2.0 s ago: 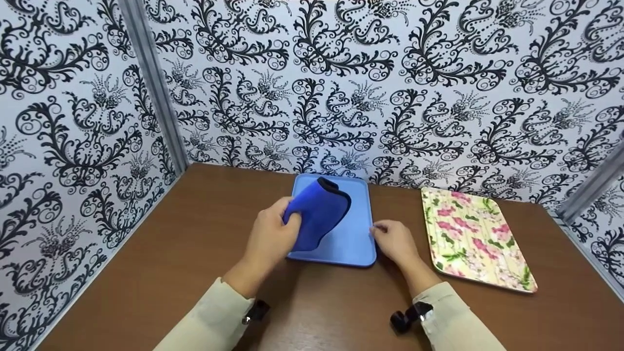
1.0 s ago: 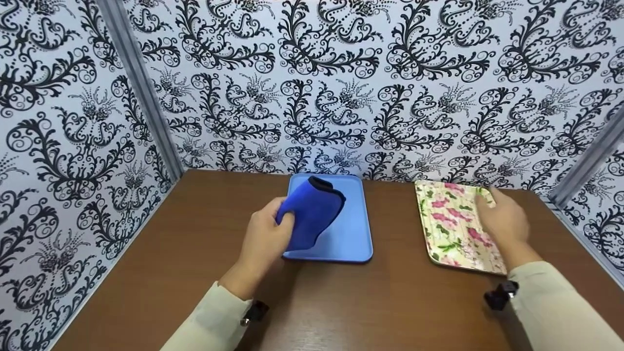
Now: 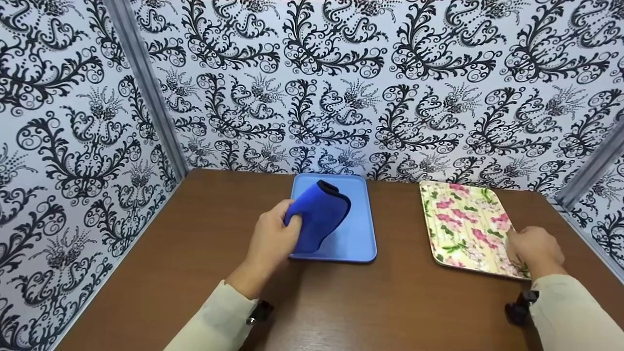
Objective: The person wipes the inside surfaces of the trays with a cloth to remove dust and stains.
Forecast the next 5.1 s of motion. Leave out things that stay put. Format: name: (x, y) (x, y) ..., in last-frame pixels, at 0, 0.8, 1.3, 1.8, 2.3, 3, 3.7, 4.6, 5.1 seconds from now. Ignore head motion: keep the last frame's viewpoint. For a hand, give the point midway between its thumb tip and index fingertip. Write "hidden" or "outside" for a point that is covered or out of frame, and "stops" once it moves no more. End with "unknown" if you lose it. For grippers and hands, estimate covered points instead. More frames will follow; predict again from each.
blue cloth with black trim: (318, 214) (319, 217) (320, 218) (320, 217) (318, 214) (322, 192) (375, 209) (385, 229) (400, 235)
floral patterned tray: (473, 228) hidden hidden (469, 224) (438, 213) (411, 217) (419, 215) stops
left hand: (303, 212) (304, 215) (305, 215) (306, 214) (304, 214) (310, 192) (378, 222) (391, 252) (412, 259)

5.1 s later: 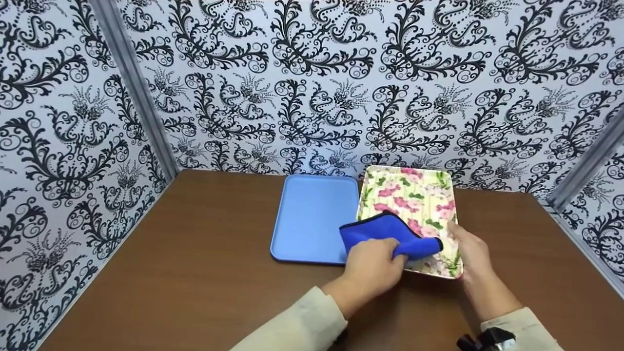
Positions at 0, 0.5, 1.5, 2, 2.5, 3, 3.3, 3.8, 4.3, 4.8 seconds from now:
blue cloth with black trim: (388, 237) (409, 243) (414, 247) (393, 228) (376, 211) (366, 202) (377, 205) (401, 213) (412, 225) (394, 213)
left hand: (400, 261) (424, 270) (415, 274) (394, 254) (374, 234) (373, 221) (385, 225) (410, 232) (416, 252) (387, 233)

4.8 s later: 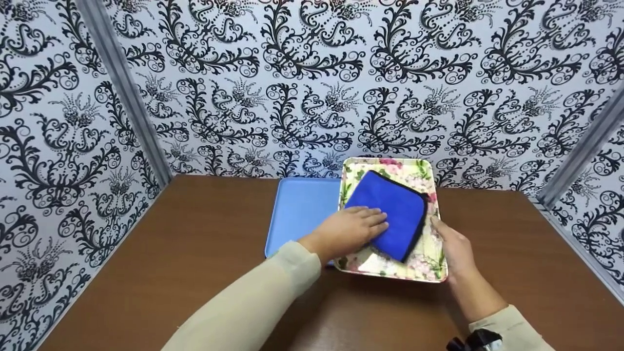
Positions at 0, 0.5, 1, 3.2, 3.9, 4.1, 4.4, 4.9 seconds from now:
blue cloth with black trim: (386, 214) (354, 192) (348, 178) (396, 212) (369, 181) (369, 175) (376, 176) (374, 184)
floral patterned tray: (390, 216) (384, 219) (381, 220) (378, 214) (362, 224) (361, 226) stops
left hand: (381, 234) (351, 206) (350, 192) (398, 235) (372, 197) (371, 194) (388, 196) (382, 205)
right hand: (432, 224) (427, 225) (422, 226) (421, 228) (404, 235) stops

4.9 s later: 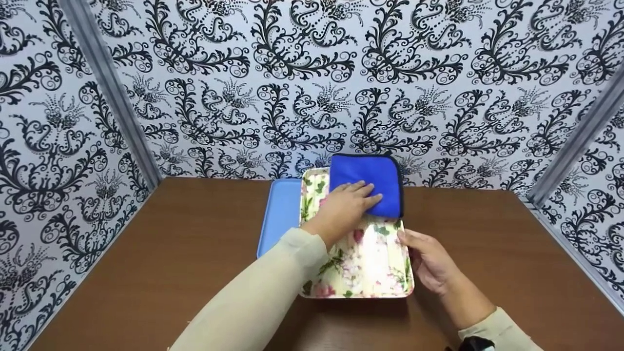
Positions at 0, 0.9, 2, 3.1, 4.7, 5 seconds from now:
blue cloth with black trim: (367, 185) (337, 176) (382, 199) (339, 182) (387, 214) (379, 212)
floral patterned tray: (353, 230) (352, 225) (359, 220) (357, 221) (363, 218) (364, 218)
left hand: (375, 206) (346, 194) (384, 221) (341, 200) (392, 238) (377, 235)
right hand: (396, 238) (397, 236) (402, 235) (400, 233) (410, 231) (408, 230)

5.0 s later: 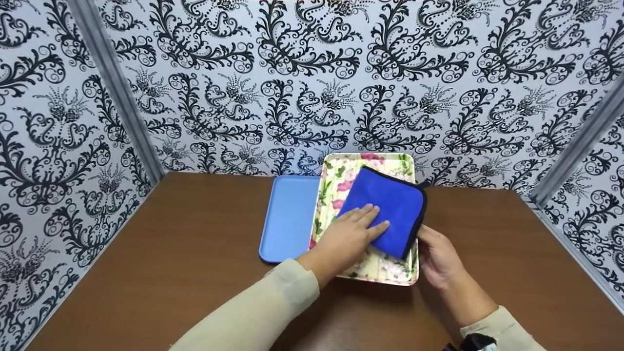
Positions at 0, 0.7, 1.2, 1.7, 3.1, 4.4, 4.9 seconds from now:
blue cloth with black trim: (382, 210) (346, 190) (345, 191) (362, 202) (346, 202) (381, 240) (356, 226)
floral patterned tray: (367, 215) (365, 215) (365, 216) (368, 213) (371, 210) (377, 205) (379, 203)
left hand: (380, 232) (346, 210) (345, 209) (364, 222) (348, 232) (381, 263) (355, 247)

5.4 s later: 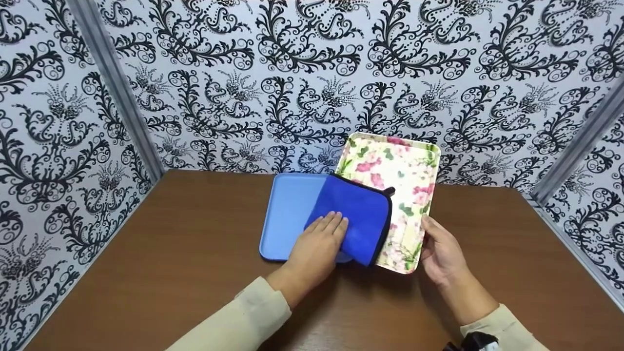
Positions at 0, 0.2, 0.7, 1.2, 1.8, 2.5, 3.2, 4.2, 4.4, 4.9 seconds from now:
blue cloth with black trim: (349, 218) (351, 221) (375, 233) (363, 232) (366, 227) (357, 226) (378, 241) (386, 257) (382, 262) (375, 255)
floral patterned tray: (381, 199) (381, 199) (384, 199) (385, 200) (386, 201) (379, 203) (373, 206) (405, 213) (408, 215) (405, 220)
left hand: (343, 237) (348, 241) (368, 251) (350, 248) (349, 244) (341, 242) (365, 259) (367, 255) (366, 251) (363, 244)
right hand: (422, 218) (422, 219) (425, 219) (427, 217) (426, 217) (421, 217) (417, 220) (450, 219) (450, 221) (445, 222)

